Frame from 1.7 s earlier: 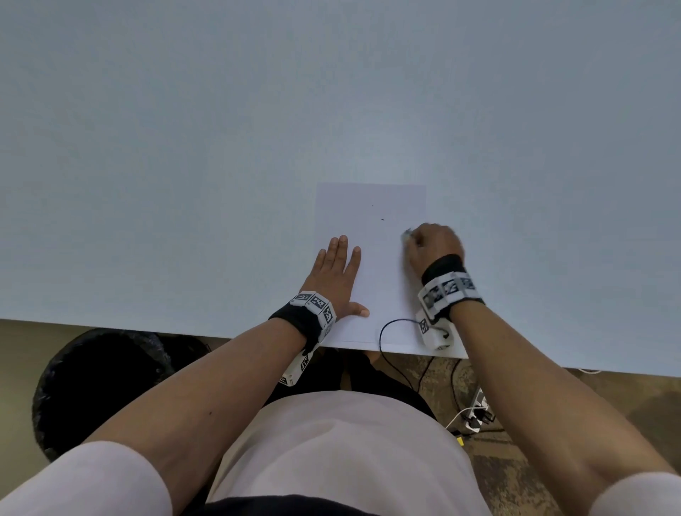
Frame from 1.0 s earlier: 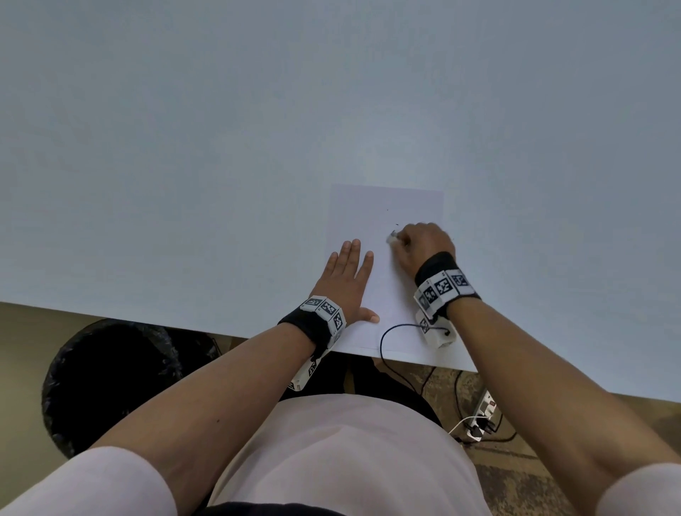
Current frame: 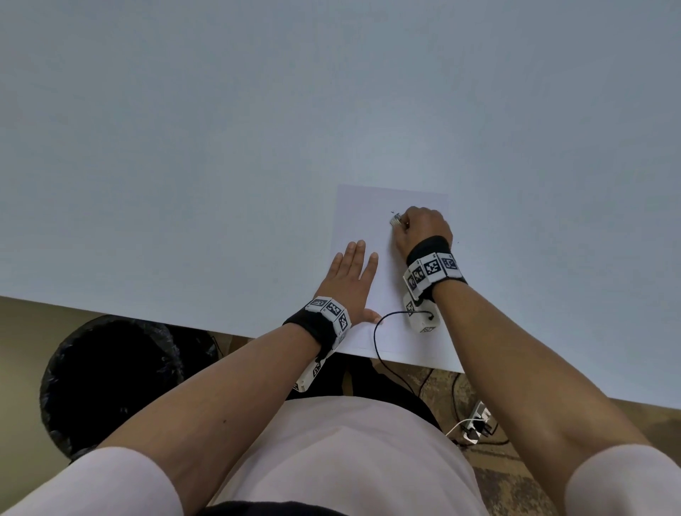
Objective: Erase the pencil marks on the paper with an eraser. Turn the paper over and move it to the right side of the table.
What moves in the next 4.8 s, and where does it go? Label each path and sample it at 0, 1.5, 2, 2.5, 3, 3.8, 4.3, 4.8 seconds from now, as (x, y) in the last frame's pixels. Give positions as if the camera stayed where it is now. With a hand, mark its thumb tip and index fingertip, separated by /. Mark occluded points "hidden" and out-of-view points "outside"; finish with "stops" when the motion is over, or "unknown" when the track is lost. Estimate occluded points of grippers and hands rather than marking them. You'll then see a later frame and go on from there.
small white eraser: (396, 220) (414, 286) (414, 300) (455, 293) (510, 297) stops
left hand: (381, 317)/(371, 251) (381, 320)/(371, 251) (382, 320)/(371, 252) (380, 321)/(371, 252) (381, 322)/(371, 253) (380, 323)/(372, 254) (379, 328)/(372, 261) (371, 331)/(367, 264)
right hand: (399, 220)/(406, 230) (410, 290)/(416, 304) (414, 301)/(419, 314) (462, 292)/(464, 301) (513, 291)/(509, 304) (435, 331)/(452, 321) (412, 333)/(432, 312) (417, 313)/(426, 303)

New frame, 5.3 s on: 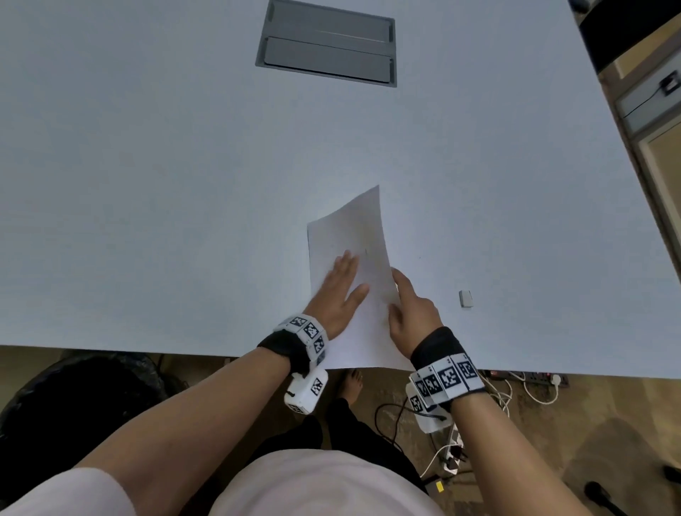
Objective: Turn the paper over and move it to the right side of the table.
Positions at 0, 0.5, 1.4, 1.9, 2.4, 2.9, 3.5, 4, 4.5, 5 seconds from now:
white sheet of paper: (353, 282) (366, 275) (389, 272) (400, 277) (415, 277) (415, 279) (418, 275) (427, 279) (465, 252) (499, 235)
left hand: (370, 285)/(357, 255) (345, 269)/(322, 252) (451, 310)/(432, 259) (456, 308)/(435, 256) (403, 289)/(373, 252) (378, 284)/(350, 259) (372, 291)/(342, 266) (382, 288)/(373, 273) (407, 284)/(399, 272) (354, 348)/(352, 339)
right hand: (390, 305)/(389, 267) (408, 298)/(406, 261) (438, 299)/(437, 265) (444, 302)/(443, 269) (456, 304)/(456, 272) (461, 307)/(461, 276) (466, 300)/(467, 273) (470, 302)/(474, 281) (501, 299)/(504, 292) (529, 269)/(533, 262)

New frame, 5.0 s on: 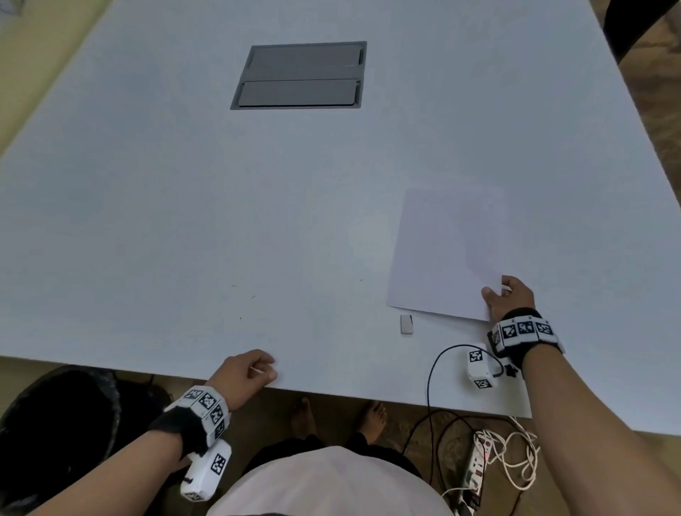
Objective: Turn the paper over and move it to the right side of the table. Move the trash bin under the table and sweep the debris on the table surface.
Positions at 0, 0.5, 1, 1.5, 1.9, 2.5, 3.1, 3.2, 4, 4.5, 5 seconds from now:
trash bin with black liner: (55, 431) (55, 431) (55, 431) (83, 435) (102, 438) (128, 442) (182, 463) (198, 463) (264, 423) (264, 420) (258, 420)
left hand: (271, 374)/(272, 365) (249, 414)/(247, 403) (200, 479)/(194, 476) unknown
right hand: (485, 290)/(495, 282) (490, 293)/(510, 282) (443, 339)/(456, 323) unknown

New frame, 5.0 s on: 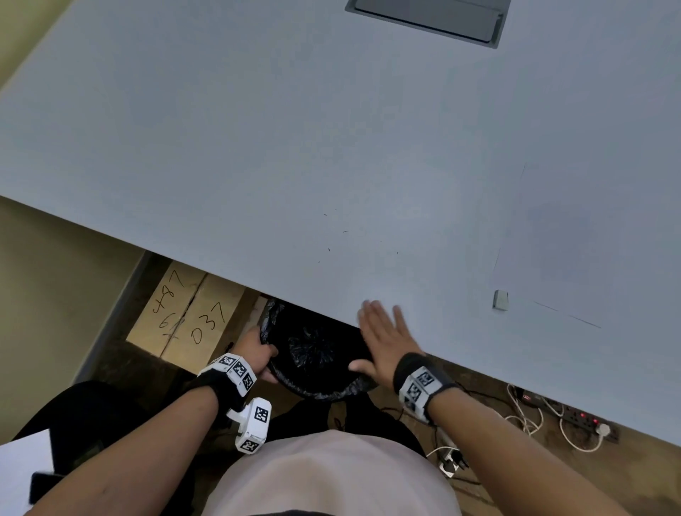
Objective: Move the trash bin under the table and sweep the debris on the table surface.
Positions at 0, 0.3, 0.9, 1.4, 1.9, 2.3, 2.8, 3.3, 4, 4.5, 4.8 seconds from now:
trash bin with black liner: (317, 349) (322, 350) (320, 345) (312, 342) (315, 337) (312, 333) (305, 338) (319, 340) (313, 344) (306, 339) (311, 334)
right hand: (348, 362)/(361, 314) (383, 332)/(410, 293) (363, 295)/(383, 258) (324, 338)/(328, 293) (322, 283)/(329, 241) (318, 301)/(316, 261) (309, 341)/(308, 299) (329, 318)/(343, 277) (321, 318)/(330, 283) (308, 336)/(312, 299) (341, 248)/(357, 215)

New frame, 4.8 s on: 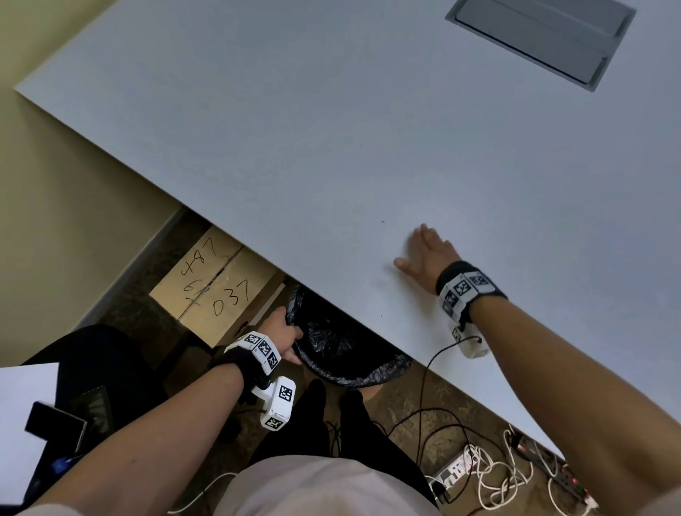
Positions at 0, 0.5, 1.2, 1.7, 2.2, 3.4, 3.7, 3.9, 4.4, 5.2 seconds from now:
right hand: (397, 260)/(418, 230) (355, 289)/(356, 247) (351, 322)/(343, 280) (342, 347)/(337, 298) (319, 325)/(322, 284) (379, 301)/(406, 268) (325, 358)/(322, 309) (324, 307)/(339, 265) (319, 327)/(326, 282) (363, 343)/(373, 300)

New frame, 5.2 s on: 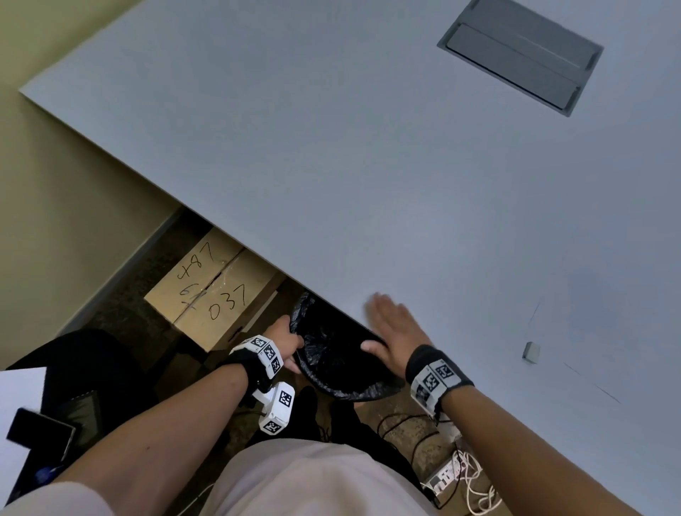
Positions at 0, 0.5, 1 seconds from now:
trash bin with black liner: (340, 351) (312, 342) hidden
left hand: (298, 343)/(298, 329) (267, 354)/(264, 334) unknown
right hand: (366, 342)/(373, 302) (360, 380)/(358, 349) unknown

